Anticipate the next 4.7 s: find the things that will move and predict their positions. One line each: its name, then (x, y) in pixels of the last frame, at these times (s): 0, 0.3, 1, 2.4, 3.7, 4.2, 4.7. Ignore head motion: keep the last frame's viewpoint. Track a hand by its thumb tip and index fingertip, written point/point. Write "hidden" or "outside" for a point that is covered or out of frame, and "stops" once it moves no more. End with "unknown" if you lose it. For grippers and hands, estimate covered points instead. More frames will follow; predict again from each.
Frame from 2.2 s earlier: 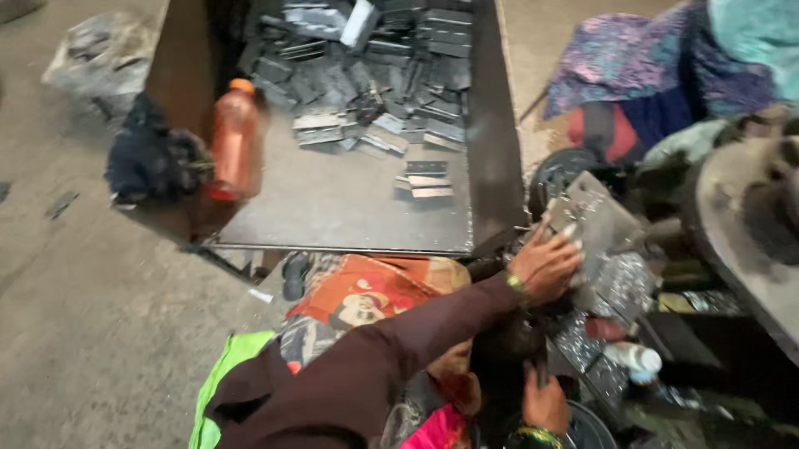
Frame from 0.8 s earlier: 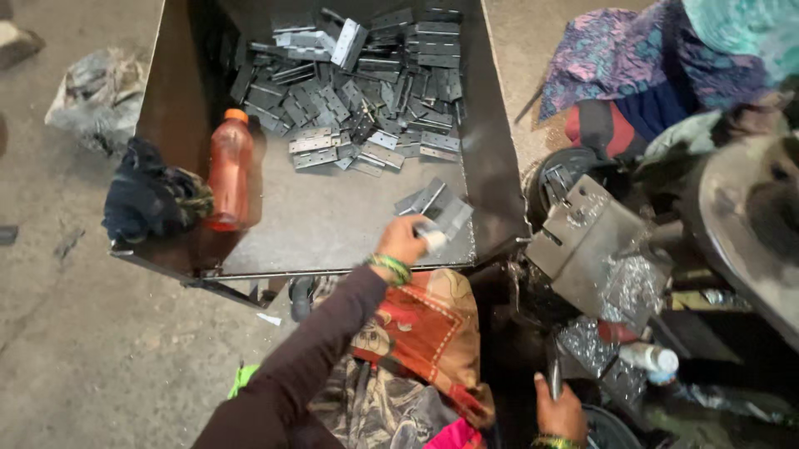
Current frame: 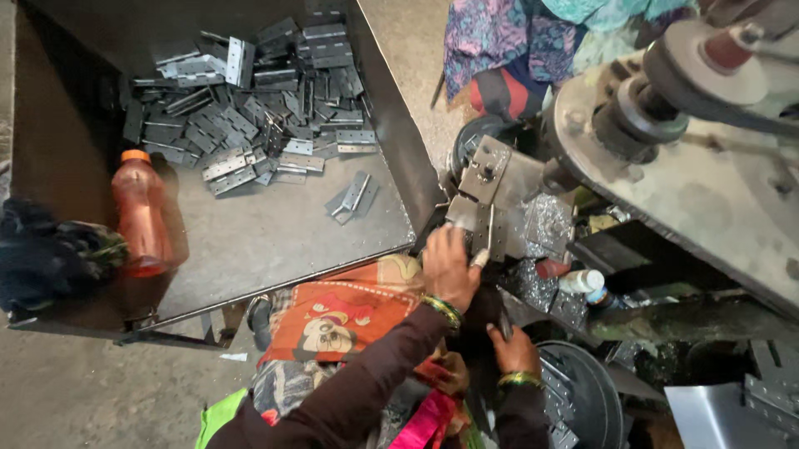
steel butt hinge: (483, 231) (492, 229) (505, 223) (514, 210) (514, 184) (502, 257) (514, 234)
metal drill press feed lever: (503, 321) (515, 311) (515, 323) (491, 335) (482, 330) (502, 322) (501, 319)
left hand: (480, 256)/(455, 224) (494, 261)/(484, 225) (512, 252)/(505, 222) (502, 235)/(504, 222) (500, 211)/(510, 193) (489, 272)/(498, 252) (510, 264)/(518, 239)
right hand: (489, 323)/(502, 335) (502, 312)/(520, 320) (507, 321)/(514, 336) (485, 331)/(492, 341) (472, 334)/(478, 345) (491, 324)/(506, 334) (490, 323)/(507, 333)

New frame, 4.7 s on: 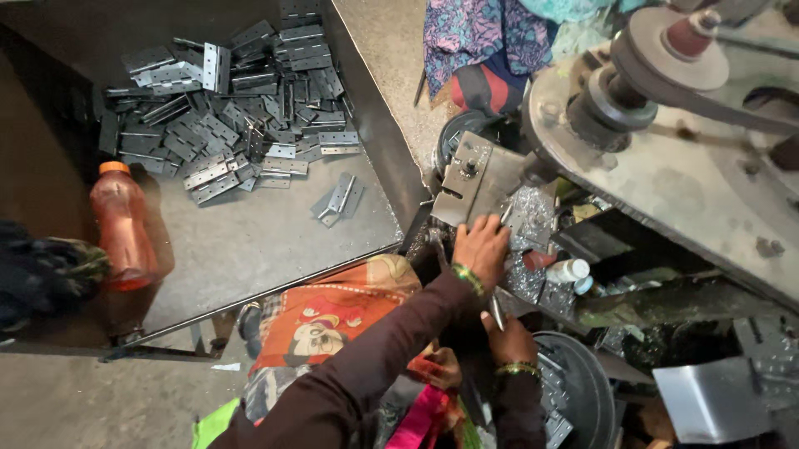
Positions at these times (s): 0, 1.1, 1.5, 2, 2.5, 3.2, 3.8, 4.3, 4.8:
steel butt hinge: (502, 222) (493, 212) (492, 214) (494, 206) (495, 200) (497, 182) (499, 173) (498, 177) (498, 170)
metal drill press feed lever: (496, 311) (487, 328) (507, 315) (497, 321) (491, 325) (505, 317) (500, 315) (502, 317) (484, 327)
left hand: (500, 253)/(506, 228) (489, 243)/(487, 219) (493, 243)/(490, 221) (486, 233)/(487, 215) (488, 222)/(490, 208) (491, 207)/(495, 194) (495, 199)/(497, 189) (490, 203)/(492, 193) (487, 212)/(487, 199)
right hand: (484, 315)/(502, 324) (483, 320)/(493, 325) (499, 315)/(511, 326) (489, 317)/(494, 324) (480, 321)/(489, 333) (495, 317)/(506, 328) (492, 316)/(508, 321) (494, 316)/(504, 329) (472, 326)/(487, 334)

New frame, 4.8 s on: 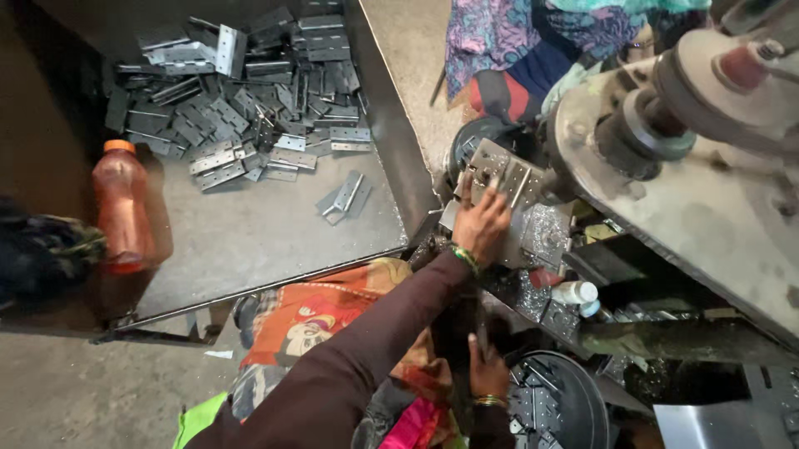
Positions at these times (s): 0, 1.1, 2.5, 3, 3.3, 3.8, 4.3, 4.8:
steel butt hinge: (353, 192) (360, 189) (505, 247) (512, 238) (511, 241) (501, 244) (481, 278) (494, 260)
metal drill press feed lever: (483, 339) (511, 335) (498, 334) (513, 330) (502, 336) hidden hidden hidden
left hand: (498, 223)/(500, 210) (349, 188)/(347, 184) (497, 261)/(491, 226) (516, 269)/(503, 231) (508, 264)/(501, 226) (471, 267)/(471, 244) (465, 283)/(462, 276) (469, 273)/(466, 249)
right hand: (471, 337)/(486, 346) (496, 341)/(510, 351) (485, 338)/(499, 345) (498, 331)/(517, 338) (490, 338)/(507, 343) (518, 261)/(513, 278) (492, 304)/(483, 314) (506, 284)/(496, 292)

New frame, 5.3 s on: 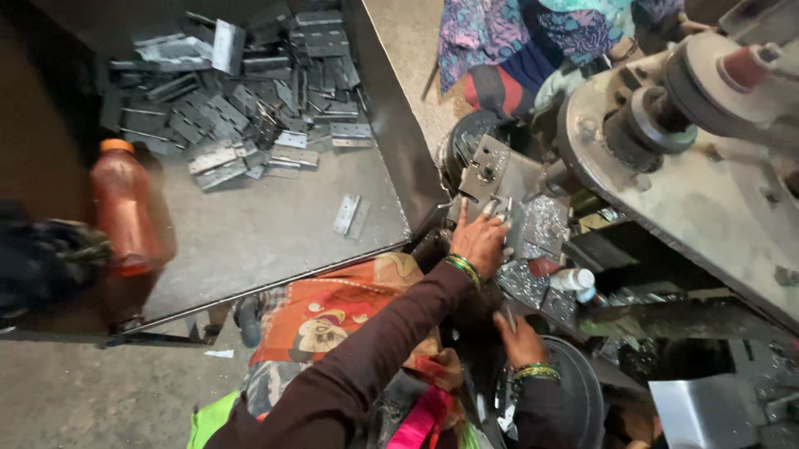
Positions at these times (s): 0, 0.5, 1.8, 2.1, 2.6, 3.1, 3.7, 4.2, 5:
steel butt hinge: (506, 218) (508, 214) (512, 207) (510, 206) (510, 196) (510, 198) (512, 187) (515, 181) (523, 223)
metal drill press feed lever: (507, 316) (486, 321) (496, 323) (500, 323) (509, 315) (509, 317) (510, 316) (490, 326) (499, 309)
left hand: (505, 254)/(508, 230) (504, 241)/(503, 220) (499, 230)/(502, 219) (504, 230)/(505, 218) (501, 214)/(507, 200) (500, 218)/(506, 203) (502, 209)/(507, 198) (505, 199)/(511, 188) (518, 234)/(521, 214)
right hand: (504, 312)/(514, 319) (477, 326)/(486, 334) (490, 324)/(494, 341) (490, 322)/(495, 338) (499, 316)/(507, 326) (501, 315)/(507, 328) (502, 317)/(512, 330) (484, 324)/(490, 341) (487, 312)/(499, 321)

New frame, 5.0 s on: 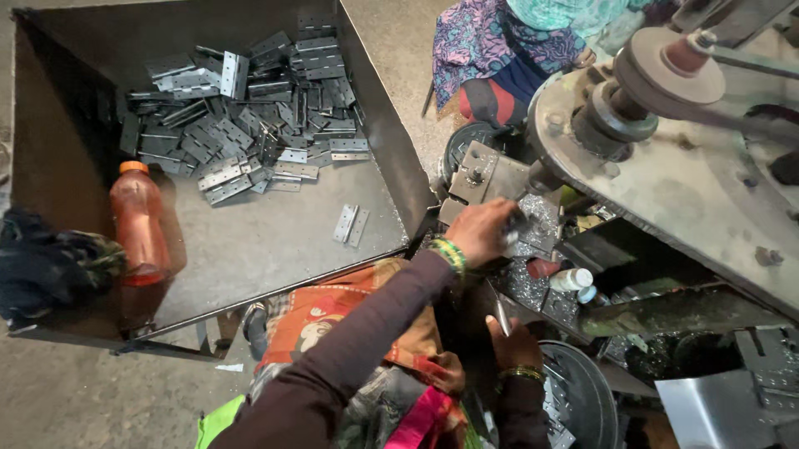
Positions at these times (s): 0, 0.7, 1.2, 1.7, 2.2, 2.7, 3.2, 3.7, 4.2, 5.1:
steel butt hinge: (516, 224) (498, 220) (498, 224) (498, 218) (505, 212) (504, 199) (508, 197) (509, 187) (506, 187) hidden
metal drill press feed lever: (502, 316) (509, 319) (509, 320) (498, 327) (492, 330) (496, 331) (490, 332) (490, 329) (506, 326) (508, 326)
left hand: (511, 236)/(513, 216) (504, 242)/(495, 219) (499, 254)/(495, 227) (487, 243)/(494, 220) (494, 230)/(500, 215) (496, 216)/(501, 200) (498, 217)/(504, 200) (502, 207)/(506, 191) (501, 216)/(503, 205) (464, 262)/(478, 245)
right hand: (490, 318)/(503, 328) (498, 323)/(515, 333) (504, 318)/(514, 327) (493, 323)/(494, 340) (487, 330)/(490, 342) (483, 336)/(498, 349) (480, 334)/(493, 350) (483, 328)/(500, 343) (497, 330)/(508, 337) (494, 325)/(512, 331)

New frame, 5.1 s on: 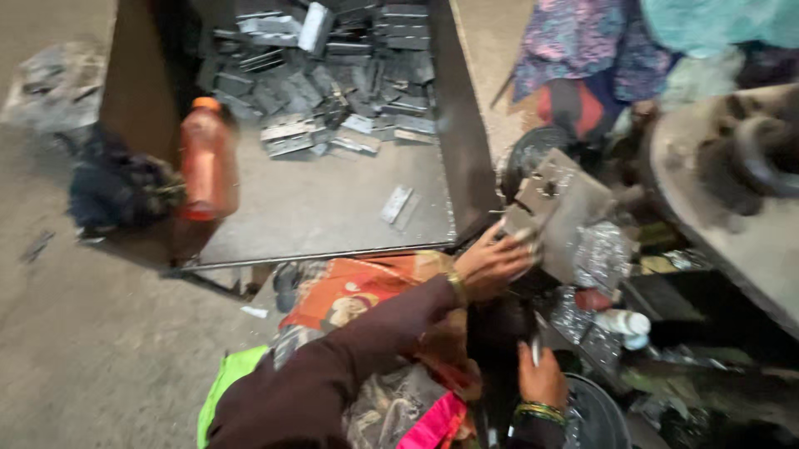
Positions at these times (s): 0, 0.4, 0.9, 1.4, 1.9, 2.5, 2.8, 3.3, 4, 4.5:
steel butt hinge: (401, 207) (403, 199) (385, 215) (505, 248) (549, 254) (563, 237) (562, 242) (566, 239) (574, 222) (578, 208)
left hand: (510, 274)/(530, 259) (409, 214)/(415, 183) (388, 219)/(380, 200) (466, 244)/(473, 232) (518, 274)/(514, 254) (555, 274)/(555, 246) (547, 275)/(552, 254) (552, 262)/(556, 242) (556, 241)/(565, 229) (556, 232)/(567, 219)
right hand: (522, 343)/(539, 354) (521, 350)/(537, 362) (521, 344)/(537, 357) (518, 341)/(542, 345) (518, 344)/(531, 353) (513, 351)/(523, 361) (537, 346)/(544, 360) (520, 345)/(521, 362) (531, 348)/(538, 357) (524, 347)/(533, 356)

